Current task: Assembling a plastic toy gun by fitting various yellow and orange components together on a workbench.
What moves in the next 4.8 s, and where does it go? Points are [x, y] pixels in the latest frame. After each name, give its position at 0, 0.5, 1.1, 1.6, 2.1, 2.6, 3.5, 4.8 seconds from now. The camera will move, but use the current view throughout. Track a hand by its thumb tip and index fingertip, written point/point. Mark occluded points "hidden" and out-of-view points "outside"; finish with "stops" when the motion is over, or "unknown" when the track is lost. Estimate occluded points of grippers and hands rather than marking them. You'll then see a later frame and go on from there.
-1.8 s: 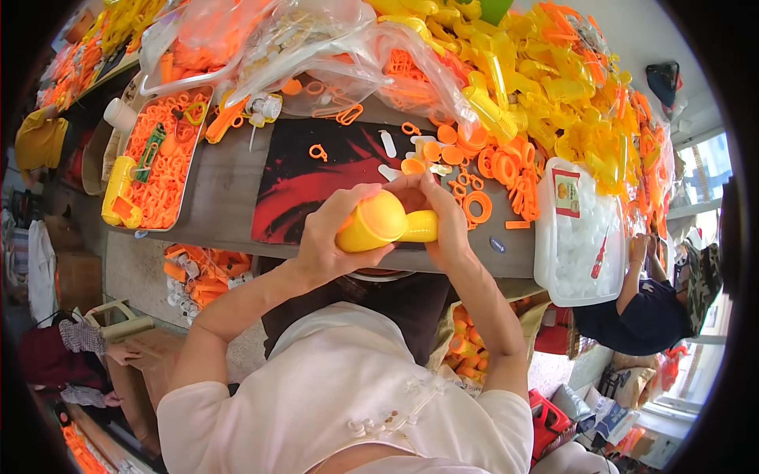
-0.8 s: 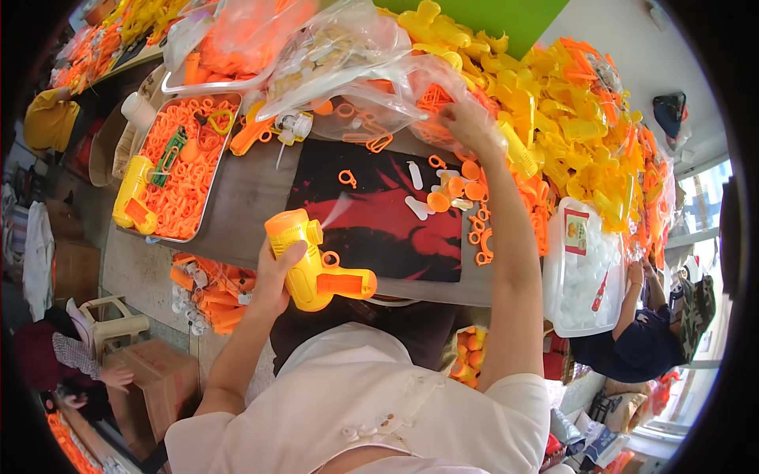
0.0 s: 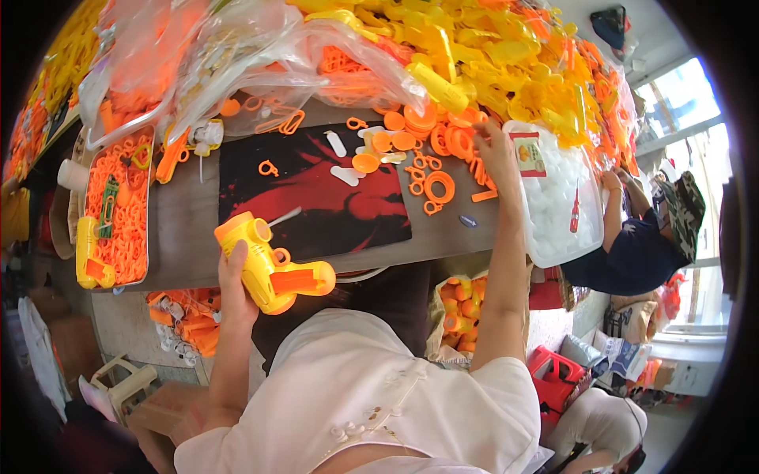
yellow toy gun: [266, 268] [273, 271] [281, 271] [276, 270] [259, 277] [256, 267] [320, 209] [298, 223]
left hand: [233, 242]/[246, 228] [250, 245]/[259, 233] [259, 250]/[261, 236] [258, 250]/[259, 236] [234, 259]/[239, 243] [233, 246]/[235, 230] [332, 208]/[295, 157] [285, 240]/[271, 202]
right hand: [471, 136]/[472, 129] [407, 135]/[409, 115] [453, 120]/[454, 107] [304, 125]/[303, 122] [260, 101]/[254, 94] [301, 118]/[297, 110] [340, 208]/[339, 177] [311, 130]/[319, 124]

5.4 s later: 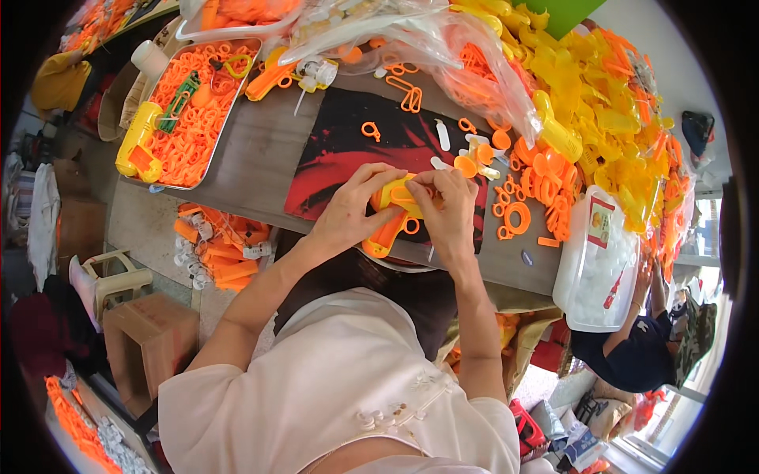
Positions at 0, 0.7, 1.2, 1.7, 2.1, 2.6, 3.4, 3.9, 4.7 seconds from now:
yellow toy gun: [395, 206] [408, 199] [413, 202] [413, 201] [406, 199] [404, 199] [400, 199] [392, 182] [401, 197]
yellow oblong sticker: hidden hidden [451, 157] [450, 172] [442, 197] hidden hidden hidden hidden
left hand: [399, 212]/[402, 173] [390, 189]/[396, 167] [447, 151]/[451, 128] [421, 179]/[424, 155] [391, 198]/[394, 180] [394, 202]/[399, 184] [391, 204]/[402, 185] [385, 212]/[389, 151] [387, 174]/[392, 157]
right hand: [408, 189]/[415, 187] [441, 139]/[451, 138] [458, 160]/[449, 155] [470, 183]/[470, 186] [459, 199]/[464, 200] [433, 206]/[436, 190] [417, 193]/[422, 169] [414, 179]/[411, 148] [426, 168]/[428, 162]

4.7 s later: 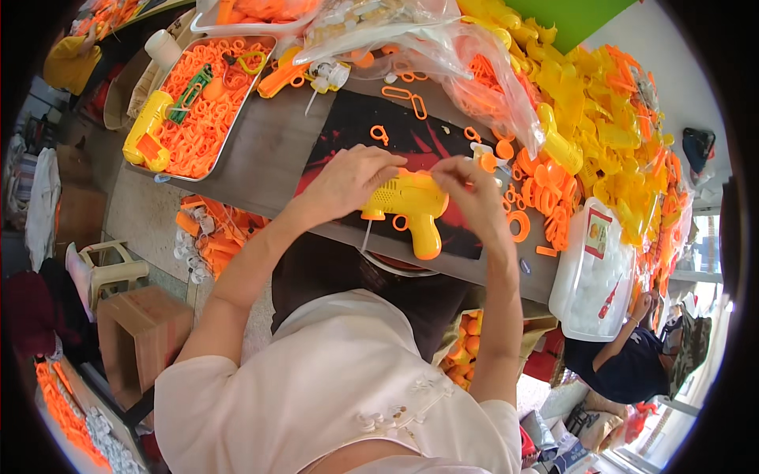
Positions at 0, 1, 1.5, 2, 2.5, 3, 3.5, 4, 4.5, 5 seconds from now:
yellow toy gun: [408, 201] [415, 202] [424, 211] [424, 211] [425, 202] [424, 205] [425, 203] [423, 214] hidden hidden
yellow oblong sticker: hidden hidden [470, 174] [458, 199] [467, 204] [429, 194] [430, 196] [423, 206] hidden hidden
left hand: [395, 178]/[400, 162] [411, 196]/[405, 169] [471, 176]/[476, 154] [466, 196]/[485, 170] [414, 198]/[414, 182] [415, 201]/[417, 186] [414, 202]/[416, 189] [403, 204]/[414, 192] [364, 207]/[374, 199] [227, 101]/[217, 89]
right hand: [433, 175]/[435, 169] [455, 186]/[459, 180] [473, 194]/[470, 190] [476, 195]/[483, 190] [483, 208]/[484, 215] [448, 198]/[455, 202] [449, 198]/[444, 177] [417, 228]/[435, 189] [493, 362]/[503, 362] [488, 237]/[495, 225]

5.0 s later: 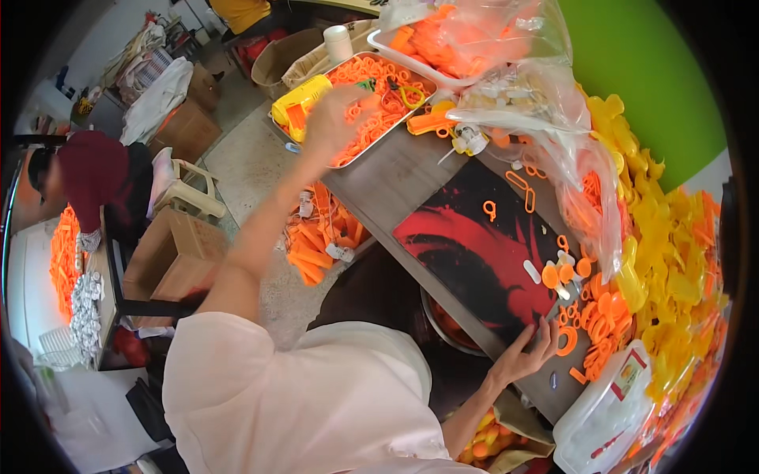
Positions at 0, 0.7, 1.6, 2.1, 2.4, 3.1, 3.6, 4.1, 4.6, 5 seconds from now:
yellow toy gun: [298, 107] [274, 65] [524, 266] [529, 276] [528, 281] [529, 264] [501, 289] [498, 292] [435, 244] [514, 244]
large orange nozzle ring: [566, 340] [566, 340] [577, 319] [557, 289] [560, 295] [559, 277] [532, 306] [525, 311] [461, 194] [526, 204]
small orange rectangular strip: [578, 376] [578, 376] [578, 376] [578, 376] [578, 376] [578, 376] [578, 376] [578, 376] [553, 342] [516, 296]
left hand: [373, 113]/[369, 99] [276, 55]/[276, 48] [508, 294]/[544, 248] [517, 303]/[551, 258] [520, 308]/[553, 263] [519, 295]/[549, 251] [489, 304]/[546, 281] [483, 308]/[538, 295] [429, 200]/[472, 213] [497, 202]/[510, 185]
right hand: [536, 330]/[546, 322] [444, 353]/[445, 344] [587, 326]/[578, 317] [564, 281]/[566, 266] [535, 296]/[561, 268] [560, 278]/[562, 253] [561, 284]/[550, 256] [548, 271]/[524, 262] [573, 363]/[577, 357] [528, 297]/[529, 294]

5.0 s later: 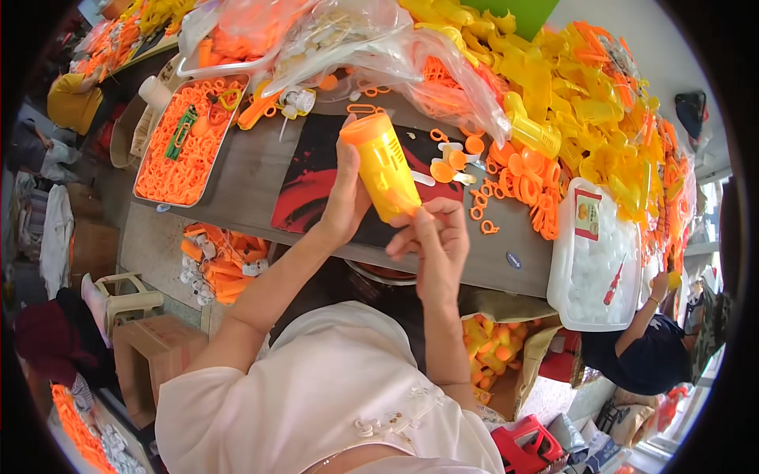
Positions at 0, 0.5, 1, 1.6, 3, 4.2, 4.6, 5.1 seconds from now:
yellow toy gun: [384, 169] [375, 167] [367, 166] [370, 187] [387, 197] [401, 232] [355, 196] [387, 205]
large orange nozzle ring: [366, 128] [363, 137] [352, 134] hidden hidden hidden hidden [353, 250]
orange dome cap: hidden hidden hidden hidden [497, 160] [422, 234] [355, 177] [382, 177]
small round orange cap: [442, 172] [442, 172] [442, 172] [442, 172] [442, 172] [442, 172] [444, 170] [450, 204]
left hand: [342, 144]/[357, 120] [401, 193]/[353, 122] [385, 194]/[353, 139] [371, 213]/[365, 156] [388, 226]/[384, 169] [402, 254]/[420, 211] [366, 217]/[345, 160] [391, 219]/[375, 160]
right hand: [426, 210]/[429, 207] [393, 208]/[402, 214] [371, 208]/[397, 171] [496, 223]/[498, 217] [514, 156]/[502, 155] [410, 186]/[408, 184] [447, 170]/[452, 163] [456, 198]/[445, 186]

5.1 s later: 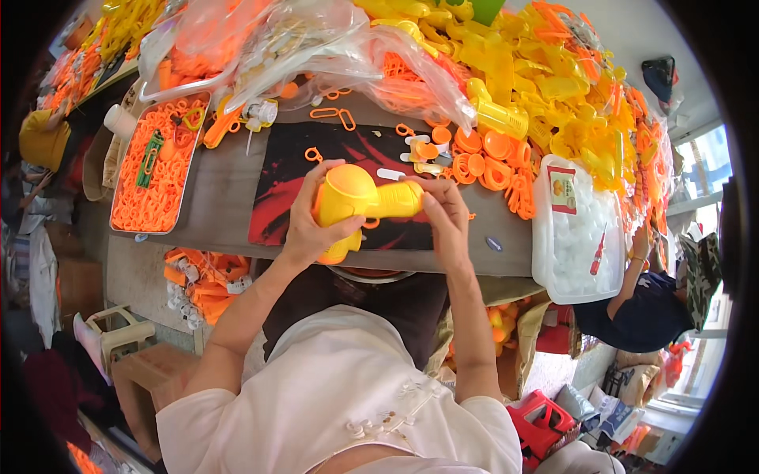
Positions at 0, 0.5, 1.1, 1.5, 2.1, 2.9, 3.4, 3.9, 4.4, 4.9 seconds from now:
yellow toy gun: [358, 207] [360, 216] [362, 227] [367, 243] [383, 242] [372, 214] [370, 232] [370, 230] [352, 230] [335, 234]
large orange nozzle ring: [331, 257] [336, 269] [335, 282] [332, 294] [353, 298] [343, 271] [333, 283] [338, 228] [344, 179] [321, 186]
small orange rectangular strip: hidden hidden hidden [335, 234] [345, 234] [336, 202] [333, 219] [333, 227] hidden hidden
orange dome cap: [350, 180] [353, 189] [358, 207] [370, 218] [380, 213] [370, 180] [370, 203] [371, 221] hidden hidden
small round orange cap: [421, 198] [421, 208] hidden hidden hidden [437, 206] [434, 234] [417, 245] [403, 255] [391, 264]
left hand: [364, 221]/[341, 165] [365, 228]/[342, 170] [369, 248]/[350, 189] [376, 255]/[364, 198] [392, 253]/[374, 195] [379, 220]/[364, 168] [373, 242]/[363, 184] [374, 251]/[367, 191] [355, 214]/[340, 176] [331, 216]/[319, 192]
right hand: [426, 191]/[414, 180] [428, 203]/[407, 185] [402, 171]/[374, 183] [413, 192]/[383, 194] [438, 177]/[397, 184] [446, 198]/[420, 187] [424, 185]/[395, 179] [406, 183]/[378, 202] [421, 245]/[420, 238] [485, 185]/[494, 161]

